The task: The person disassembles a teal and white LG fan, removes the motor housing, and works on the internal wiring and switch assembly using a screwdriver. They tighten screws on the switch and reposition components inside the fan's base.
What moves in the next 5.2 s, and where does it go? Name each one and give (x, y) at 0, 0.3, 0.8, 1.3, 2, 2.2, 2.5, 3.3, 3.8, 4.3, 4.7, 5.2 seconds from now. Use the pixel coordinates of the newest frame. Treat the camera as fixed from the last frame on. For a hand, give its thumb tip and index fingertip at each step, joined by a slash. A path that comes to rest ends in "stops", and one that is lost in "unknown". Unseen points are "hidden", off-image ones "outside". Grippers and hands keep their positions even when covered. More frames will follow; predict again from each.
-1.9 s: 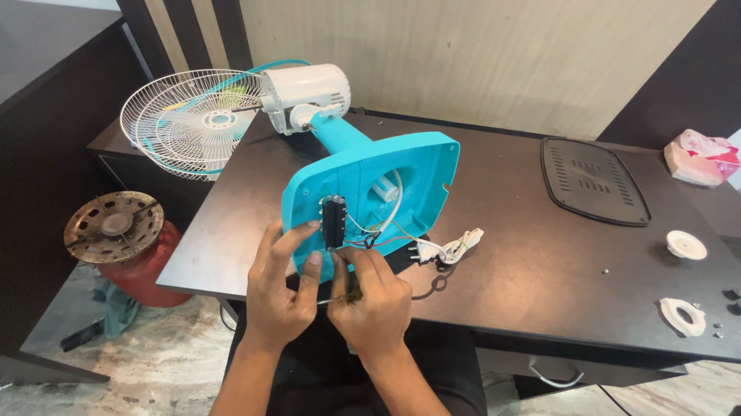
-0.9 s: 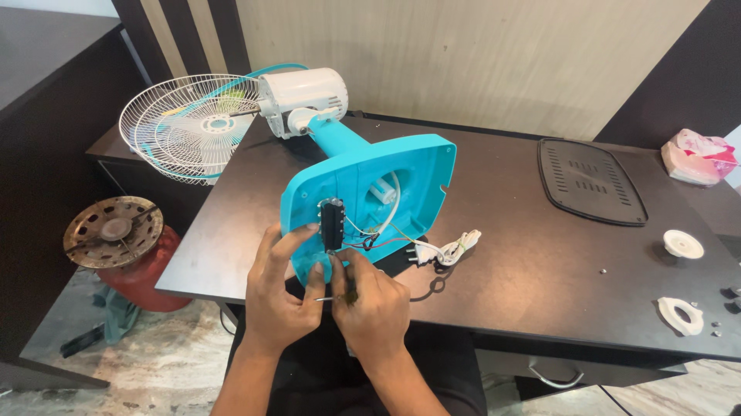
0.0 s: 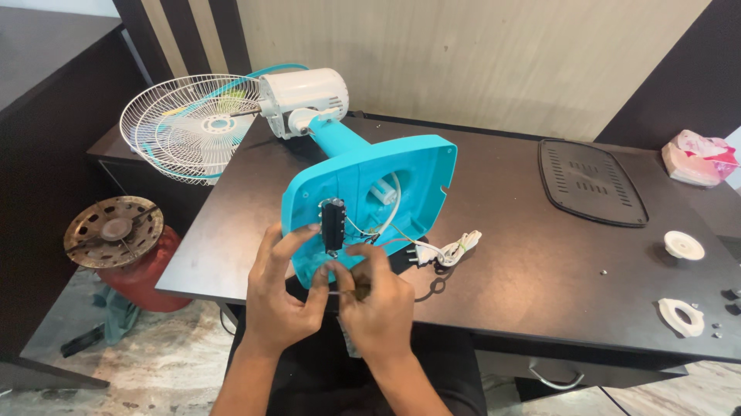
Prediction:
yellow-handled screwdriver: (361, 289) (393, 277) (390, 294) (383, 305) (373, 304) (371, 306) (371, 305) (378, 305) (378, 297) (377, 298) (370, 300) (366, 298)
left hand: (324, 269)/(312, 226) (341, 267)/(325, 230) (339, 262)/(333, 245) (340, 262)/(332, 246) (336, 262)/(331, 244) stops
right hand: (335, 266)/(351, 251) (377, 282)/(406, 230) (372, 312)/(383, 268) (371, 293)/(366, 275) (358, 303)/(353, 286) (355, 307)/(350, 288) (359, 309)/(350, 290) (362, 301)/(378, 295) (365, 295)/(377, 285) (364, 295)/(373, 286) (357, 287)/(368, 280) (351, 293)/(368, 287)

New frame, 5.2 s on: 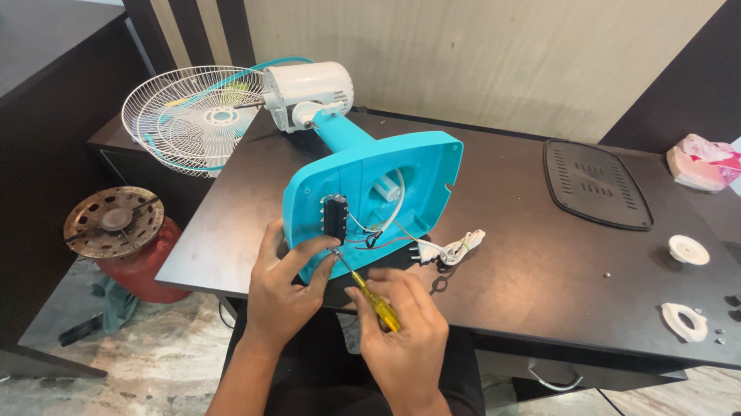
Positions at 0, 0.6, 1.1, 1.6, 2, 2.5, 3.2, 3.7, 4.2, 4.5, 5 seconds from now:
left hand: (337, 259)/(334, 240) (345, 268)/(343, 255) (343, 259)/(342, 250) stops
right hand: (354, 291)/(372, 285) (358, 282)/(375, 279) (372, 309)/(382, 281) (374, 311)/(399, 304) (360, 317)/(393, 295) (362, 326)/(383, 326) (369, 315)/(387, 304) (386, 302)/(388, 299) (378, 303)/(391, 285) (378, 300)/(371, 300) (367, 307)/(380, 290)

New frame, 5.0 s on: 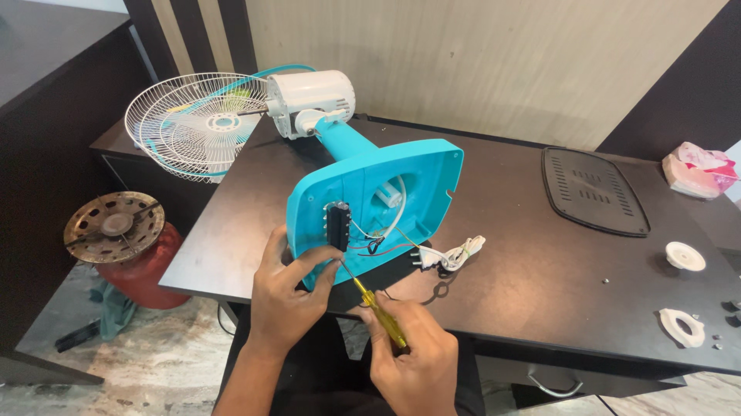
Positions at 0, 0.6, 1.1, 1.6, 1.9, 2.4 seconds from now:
right hand: (367, 313)/(380, 296) (379, 307)/(384, 291) (369, 308)/(378, 286) (368, 310)/(375, 286) (367, 308)/(370, 285) (371, 306)/(383, 288)

